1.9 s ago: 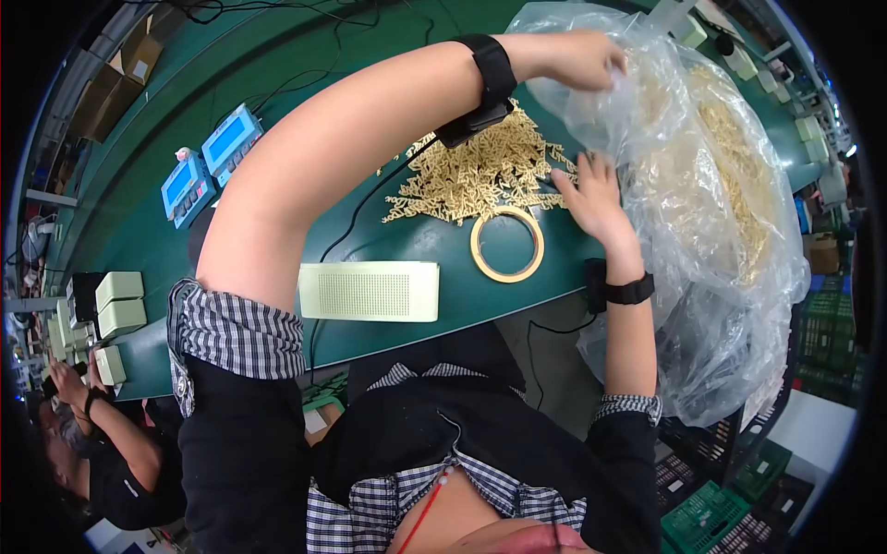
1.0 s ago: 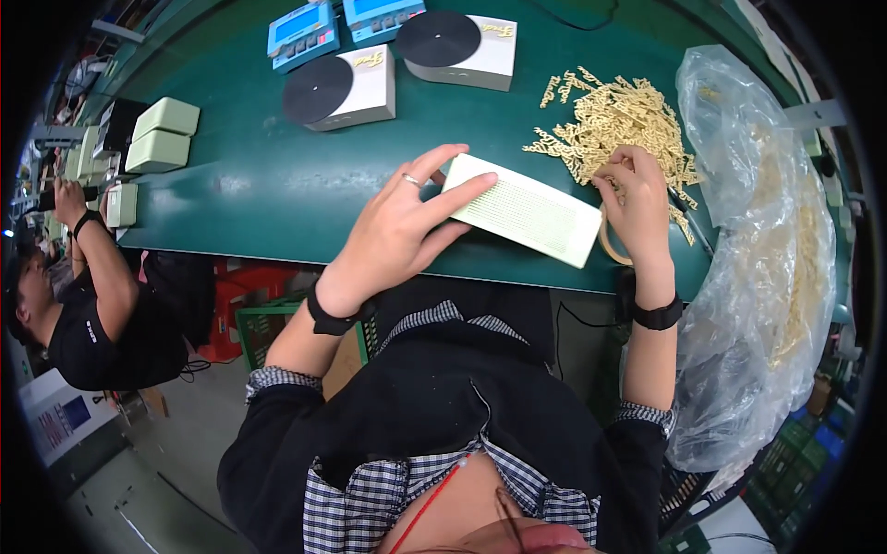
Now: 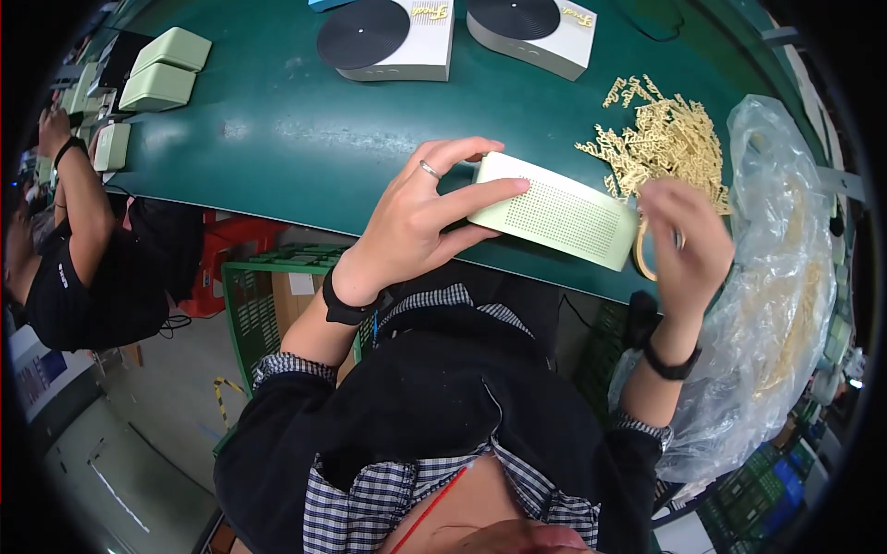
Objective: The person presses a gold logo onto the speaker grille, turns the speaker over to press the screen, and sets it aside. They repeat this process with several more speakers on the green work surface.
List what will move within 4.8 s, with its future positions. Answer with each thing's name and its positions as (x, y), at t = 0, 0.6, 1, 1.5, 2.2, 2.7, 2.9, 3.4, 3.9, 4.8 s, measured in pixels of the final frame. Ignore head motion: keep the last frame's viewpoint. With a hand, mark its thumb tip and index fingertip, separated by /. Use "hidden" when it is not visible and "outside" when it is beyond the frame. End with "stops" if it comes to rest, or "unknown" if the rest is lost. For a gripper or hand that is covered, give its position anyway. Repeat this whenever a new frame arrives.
pale green speaker: (556, 212) (541, 207) (540, 206) (541, 205) (573, 207) (563, 205) (565, 204) (561, 202) (493, 234) (491, 224)
gold script logo: (622, 199) (556, 212) (554, 216) (555, 214) (582, 212) (571, 215) (573, 213) (569, 208) hidden hidden
left hand: (488, 229)/(526, 186) (493, 231)/(526, 193) (491, 230)/(524, 192) (489, 230)/(524, 190) (562, 201)/(553, 160) (559, 206)/(540, 158) (563, 208)/(540, 159) (557, 204)/(541, 151) (450, 256)/(470, 222) (371, 60)/outside
right hand: (644, 206)/(647, 195) (565, 231)/(567, 214) (565, 236)/(566, 213) (567, 234)/(566, 214) (585, 213)/(596, 180) (574, 208)/(587, 175) (583, 214)/(589, 179) (579, 203)/(592, 159) (499, 276)/(530, 165) (498, 281)/(534, 175)

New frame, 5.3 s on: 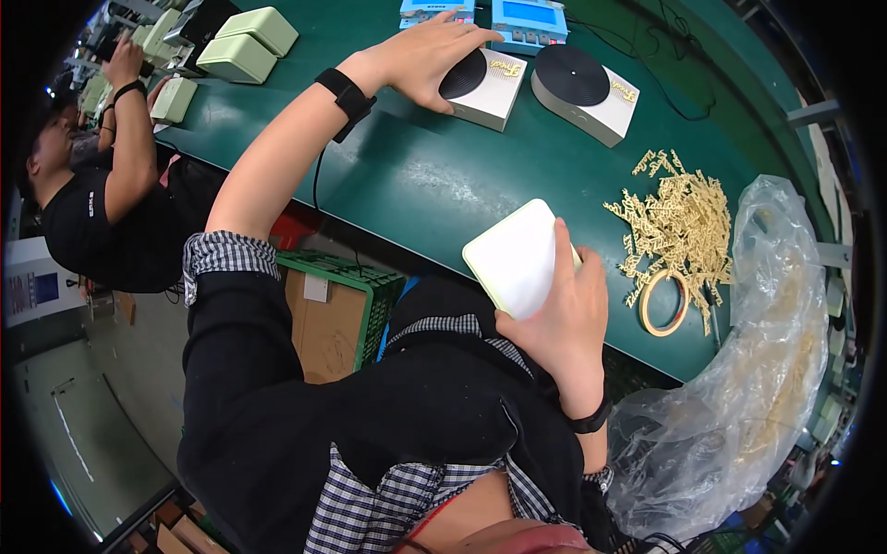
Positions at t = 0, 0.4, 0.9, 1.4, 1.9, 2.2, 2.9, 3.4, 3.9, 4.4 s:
pale green speaker: (520, 258) (520, 258) (523, 259) (545, 229) stops
white turntable-style speaker with black disc: (480, 84) (482, 87) (489, 93) (520, 176) (583, 289) (612, 296) (635, 319) (721, 309) (749, 422) (744, 394)
white turntable-style speaker with black disc: (585, 93) (585, 93) (585, 93) (585, 93) (585, 93) (585, 93) (585, 93) (589, 93) (574, 105) (573, 109)
left hand: (450, 95)/(500, 39) (455, 112)/(507, 40) (473, 123)/(518, 38) (479, 219)/(555, 75) (535, 287)/(657, 228) (563, 293)/(686, 239) (587, 309)/(706, 271) (569, 97)/(604, 24) (534, 107)/(599, 65) (541, 117)/(598, 72)

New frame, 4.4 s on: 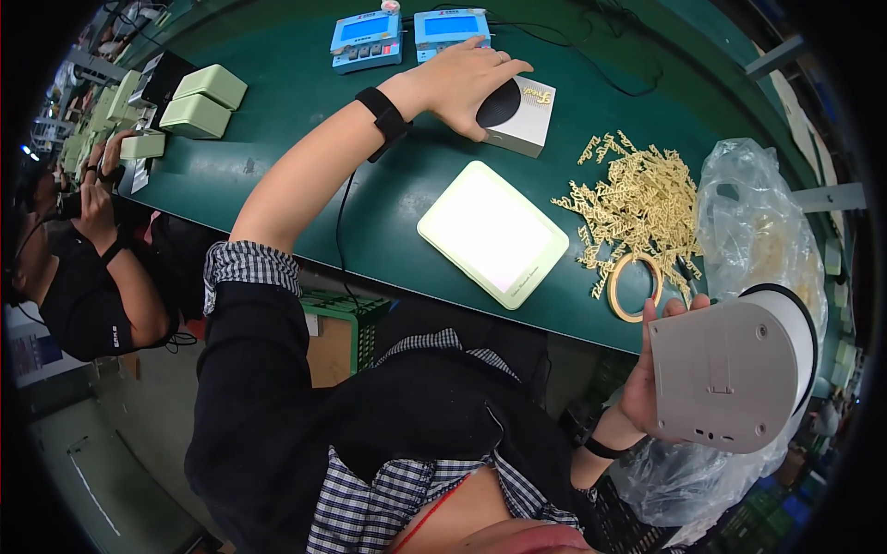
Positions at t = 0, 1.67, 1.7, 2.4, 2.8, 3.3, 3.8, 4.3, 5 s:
white turntable-style speaker with black disc: (732, 368) (717, 94) stops
white turntable-style speaker with black disc: (510, 112) (533, 117) (533, 124) (536, 223) (623, 59) (696, 78) (680, 63) stops
pale green speaker: (195, 116) (195, 116) (195, 116) (195, 116) (195, 116) (187, 141) (271, 139) (347, 158) (406, 156)
pale green speaker: (213, 86) (213, 86) (213, 86) (213, 86) (213, 86) (206, 115) (281, 106) (340, 104) (385, 98)
gold script logo: hidden hidden hidden hidden hidden hidden hidden (581, 142) (405, 33)
left hand: (480, 127)/(529, 70) (523, 153)/(548, 60) (532, 161)/(562, 61) (544, 248)/(586, 132) (422, 73)/(396, 17) (219, 102)/(177, 100) (300, 166)/(250, 113) (316, 187)/(328, 90) (376, 63)/(380, 43)
right hand: (718, 433)/(722, 310) (603, 136)/(567, 88) (599, 156)/(558, 121) (628, 236)/(593, 195) (683, 101)/(689, 58) (701, 83)/(724, 82) (612, 112)/(597, 63) (609, 144)/(597, 136) (403, 56)/(388, 37)

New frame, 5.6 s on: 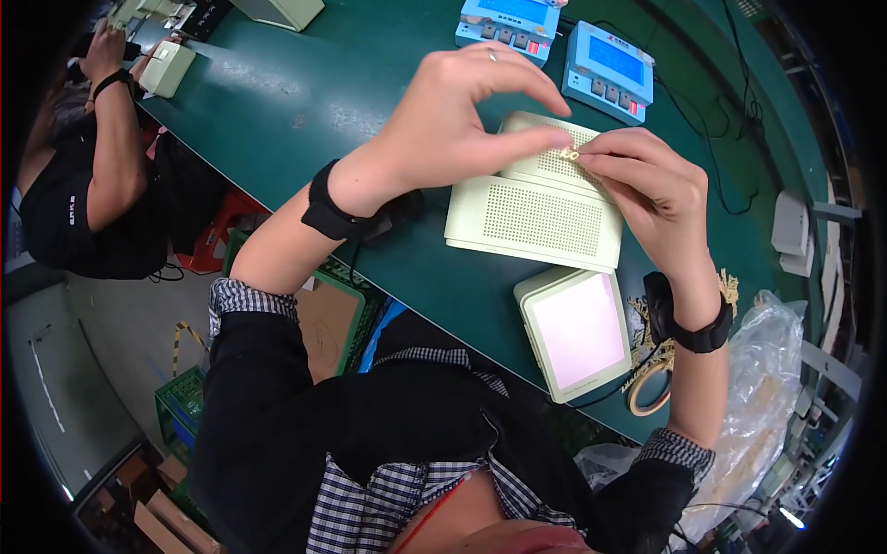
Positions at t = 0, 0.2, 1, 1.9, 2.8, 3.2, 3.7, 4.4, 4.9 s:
left hand: (550, 143)/(560, 122) (525, 120)/(530, 99) (542, 127)/(543, 107) (575, 152)/(578, 136) (577, 164)/(587, 131) (578, 142)/(581, 123) (571, 144)/(579, 134) (578, 123)/(574, 124) (590, 121)/(576, 129)

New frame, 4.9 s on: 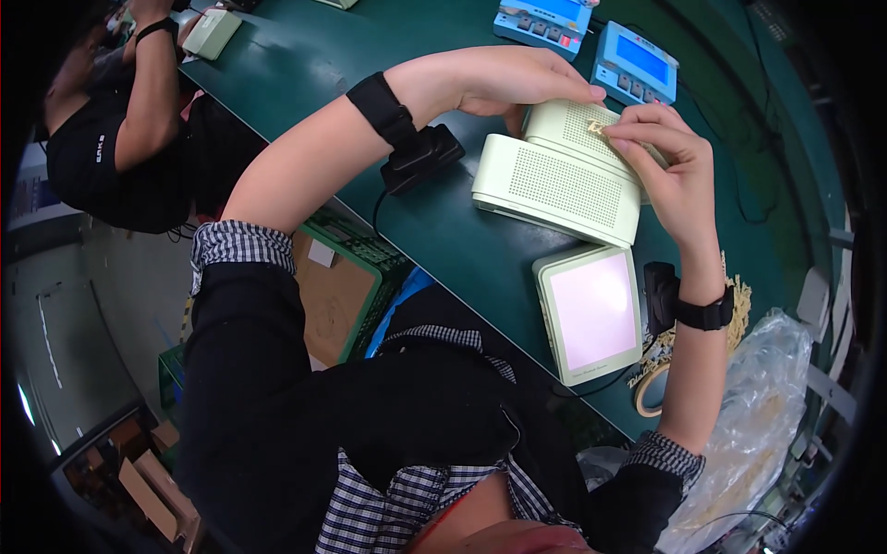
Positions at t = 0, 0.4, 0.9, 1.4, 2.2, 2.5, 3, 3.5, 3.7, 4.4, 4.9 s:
pale green speaker: (557, 191) (560, 189) (537, 173) (487, 160) (557, 213) (558, 209) (556, 211) (555, 212) (555, 213) (548, 215) (548, 215)
pale green speaker: (586, 134) (597, 138) (529, 104) (558, 145) (567, 144) (563, 137) (560, 138) (560, 141) (560, 142) (580, 154) (577, 153)
gold script logo: (597, 129) (644, 98) (642, 189) (596, 95) (566, 155) (563, 139) (563, 141) (564, 148) (562, 146) (585, 158) (587, 162)
left hand: (611, 103)/(600, 115) (523, 189)/(600, 110) (483, 219)/(521, 119) (451, 184)/(470, 87) (536, 244)/(518, 102) stops
right hand: (621, 143)/(611, 129) (649, 120)/(643, 102) (650, 199)/(649, 181) (607, 101)/(602, 85) (598, 178)/(581, 159) (592, 162)/(579, 144) (595, 163)/(578, 144) (591, 169)/(579, 151) (591, 169)/(577, 149) (590, 152)/(589, 135) (588, 155)/(585, 131)

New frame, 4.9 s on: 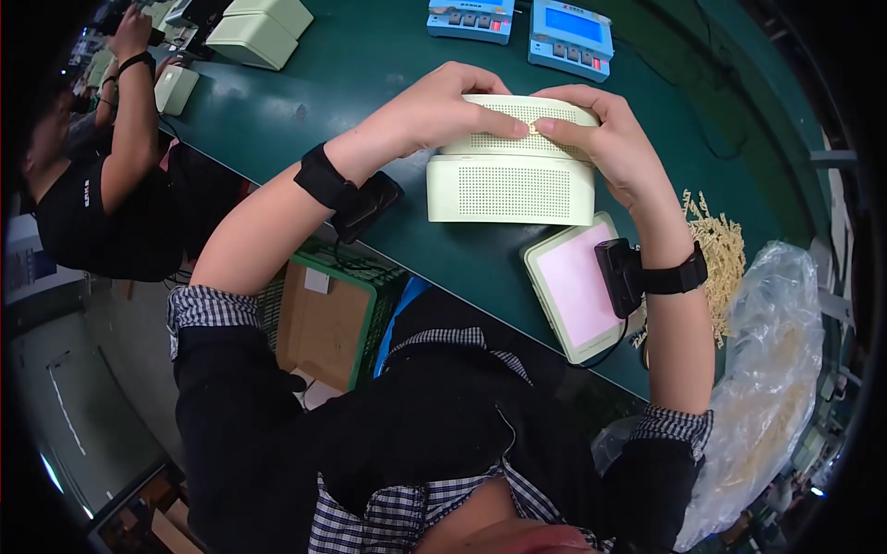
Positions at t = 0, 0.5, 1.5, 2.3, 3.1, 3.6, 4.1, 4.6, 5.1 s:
pale green speaker: (511, 190) (511, 190) (511, 190) (511, 190) (512, 186) (511, 186) (512, 186) (521, 184) (535, 186)
gold script logo: hidden hidden (681, 170) (565, 191) (501, 188) (505, 185) (508, 187) (510, 188) (533, 187)
left hand: (519, 137)/(513, 118) (487, 127)/(498, 103) (409, 151)/(415, 91) (515, 215)/(525, 173) (427, 165)/(424, 130) (435, 164)/(429, 135) (436, 166)/(432, 138) (493, 176)/(462, 96) (499, 174)/(465, 90)
right hand: (535, 124)/(531, 105) (593, 124)/(602, 90) (691, 154)/(689, 137) (546, 193)/(537, 150) (526, 200)/(505, 181) (533, 197)/(510, 177) (537, 204)/(511, 181) (524, 215)/(507, 186) (561, 165)/(561, 109)

